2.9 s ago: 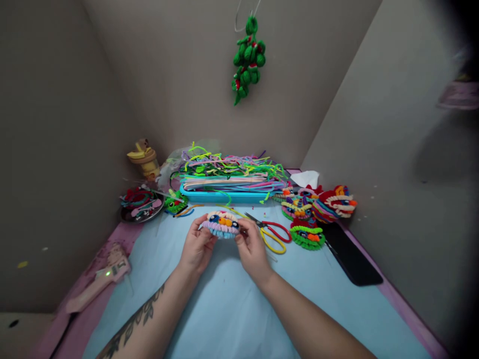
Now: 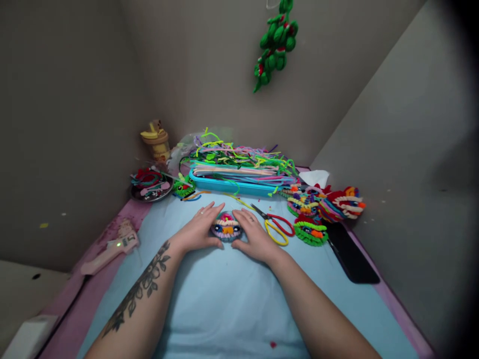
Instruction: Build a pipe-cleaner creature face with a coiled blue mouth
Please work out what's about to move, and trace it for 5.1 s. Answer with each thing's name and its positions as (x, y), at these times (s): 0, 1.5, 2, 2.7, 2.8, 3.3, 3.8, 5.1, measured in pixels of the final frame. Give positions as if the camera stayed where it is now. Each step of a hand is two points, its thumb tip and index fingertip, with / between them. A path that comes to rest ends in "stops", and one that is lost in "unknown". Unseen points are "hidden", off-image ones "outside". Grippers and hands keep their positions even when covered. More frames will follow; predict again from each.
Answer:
bundle of pastel pipe cleaners: (234, 171) (234, 171) (226, 167) (230, 148) (226, 154) (227, 148) (235, 161) (235, 161)
right hand: (234, 243)/(230, 212) (237, 178)/(231, 175) (235, 170)/(228, 164) (241, 151)/(238, 148) (236, 160)/(234, 157) (241, 158)/(243, 158) (245, 160)/(239, 160) (244, 152)/(244, 155)

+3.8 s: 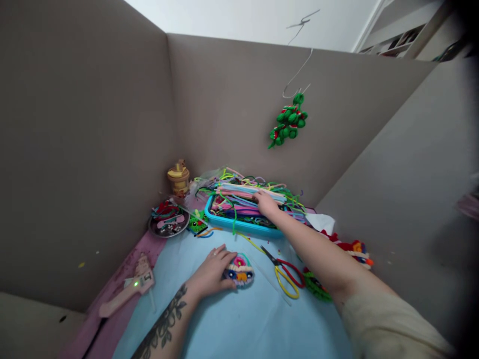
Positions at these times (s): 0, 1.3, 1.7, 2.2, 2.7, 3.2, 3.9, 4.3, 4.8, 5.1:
pink pipe cleaner: hidden (243, 193) (252, 165) (219, 262) (225, 223) (217, 233) (204, 218) (234, 225) (252, 222) (256, 216)
left hand: (239, 292)/(239, 256) (232, 295)/(236, 247) (236, 285)/(237, 246) (242, 262)/(241, 260) (245, 232)/(242, 231) (260, 250)/(258, 249) (257, 247)/(254, 248) (258, 249)/(255, 246) (263, 254)/(260, 241) (263, 256)/(261, 242)
right hand: (259, 201)/(252, 199) (259, 196)/(259, 198) (269, 171)/(269, 173) (249, 266)/(242, 266) (269, 249)/(261, 249) (265, 259)/(258, 258) (265, 262)/(263, 268) (268, 269)/(263, 265) (269, 267)/(263, 266) (269, 265)/(264, 267)

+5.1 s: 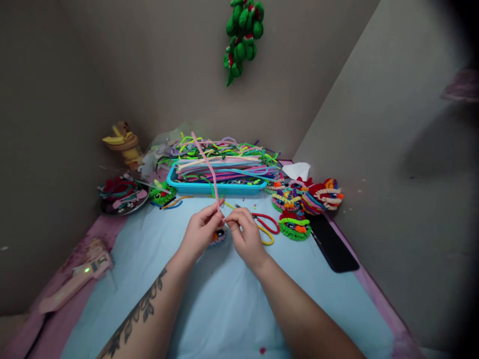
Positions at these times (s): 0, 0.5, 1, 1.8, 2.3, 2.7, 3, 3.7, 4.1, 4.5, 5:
pink pipe cleaner: (212, 172) (235, 168) (257, 173) (278, 189) (271, 186) (274, 182) (275, 178) (251, 195) (238, 175) (187, 198) (200, 180)
left hand: (224, 213)/(224, 200) (229, 220)/(236, 207) (232, 224)/(240, 211) (224, 223)/(232, 214) (225, 222)/(228, 201) (231, 221)/(228, 205) (231, 219)/(228, 227) (229, 215)/(229, 213) (227, 215)/(225, 219) (224, 211)/(220, 215) (223, 216)/(224, 223)
right hand: (231, 221)/(225, 223) (236, 216)/(233, 221) (236, 214)/(234, 221) (238, 211)/(237, 210) (231, 215)/(230, 215) (235, 212)/(235, 217) (235, 212)/(235, 218) (231, 217)/(229, 221) (223, 225)/(221, 230) (232, 215)/(231, 214) (228, 223)/(225, 229)

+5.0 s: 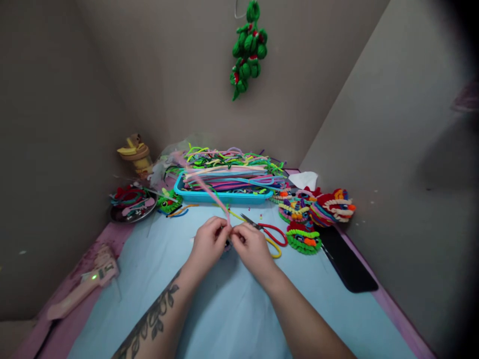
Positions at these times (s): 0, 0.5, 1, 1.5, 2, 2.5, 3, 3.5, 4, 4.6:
pink pipe cleaner: (207, 188) (195, 193) (206, 194) (222, 201) (248, 193) (262, 194) (260, 195) (265, 197) (261, 192) (269, 202)
left hand: (230, 226)/(230, 233) (225, 218)/(223, 225) (231, 231)/(235, 241) (242, 237)/(238, 250) (245, 236)/(241, 248) (242, 234)/(238, 244) (244, 234)/(240, 242) (240, 234)/(239, 239) (240, 235)/(237, 238) (240, 237)/(235, 244)
right hand: (234, 233)/(231, 239) (236, 226)/(236, 230) (238, 228)/(236, 234) (237, 229)/(233, 227) (241, 225)/(241, 231) (243, 224)/(243, 229) (242, 223)/(239, 228) (240, 226)/(238, 226) (237, 230)/(237, 231) (239, 228)/(237, 230)

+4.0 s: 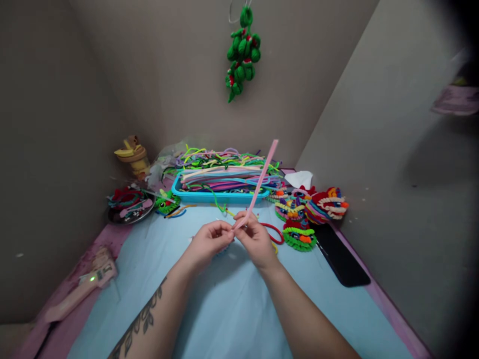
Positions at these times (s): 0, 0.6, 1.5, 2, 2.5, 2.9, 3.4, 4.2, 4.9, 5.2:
pink pipe cleaner: (257, 191) (264, 201) (220, 265) (206, 268) (215, 278) (209, 273) (220, 250) (179, 259) (177, 235) (183, 235)
left hand: (237, 234)/(234, 236) (237, 236)/(232, 242) (219, 217)/(217, 221) (229, 224)/(225, 227) (235, 236)/(224, 231) (236, 231)/(232, 233) (235, 227)/(233, 240) (228, 234)/(229, 238) (222, 238)/(223, 238) (228, 241)/(227, 244)
right hand: (234, 229)/(233, 229) (236, 227)/(234, 229) (225, 240)/(215, 224) (233, 231)/(229, 226) (232, 233)/(230, 235) (237, 227)/(234, 230) (236, 226)/(233, 224) (234, 227)/(232, 232) (230, 235)/(228, 237) (232, 238)/(228, 241)

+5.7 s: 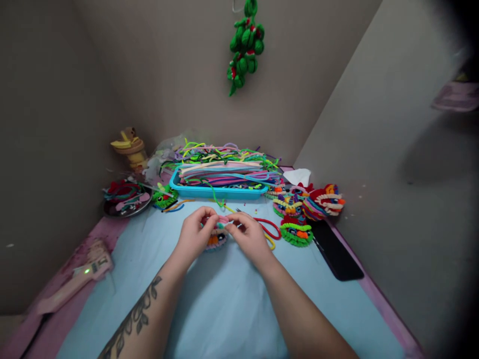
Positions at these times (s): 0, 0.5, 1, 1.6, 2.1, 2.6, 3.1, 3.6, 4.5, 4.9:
pink pipe cleaner: (220, 220) (216, 210) (191, 207) (206, 203) (207, 202) (209, 203) (205, 203) (225, 211) (245, 232) (245, 243)
left hand: (218, 217)/(217, 222) (230, 225)/(231, 227) (225, 218)/(225, 222) (221, 223)/(223, 229) (219, 218)/(218, 226) (224, 219)/(221, 227) (228, 219)/(226, 228) (231, 232)/(231, 244) (223, 218)/(222, 225) (226, 217)/(223, 226)
right hand: (227, 225)/(224, 222) (240, 213)/(239, 219) (229, 221)/(228, 225) (228, 226)/(228, 233) (226, 226)/(225, 220) (230, 226)/(224, 219) (231, 225)/(225, 222) (232, 221)/(228, 216) (229, 226)/(227, 229) (229, 228)/(227, 228)

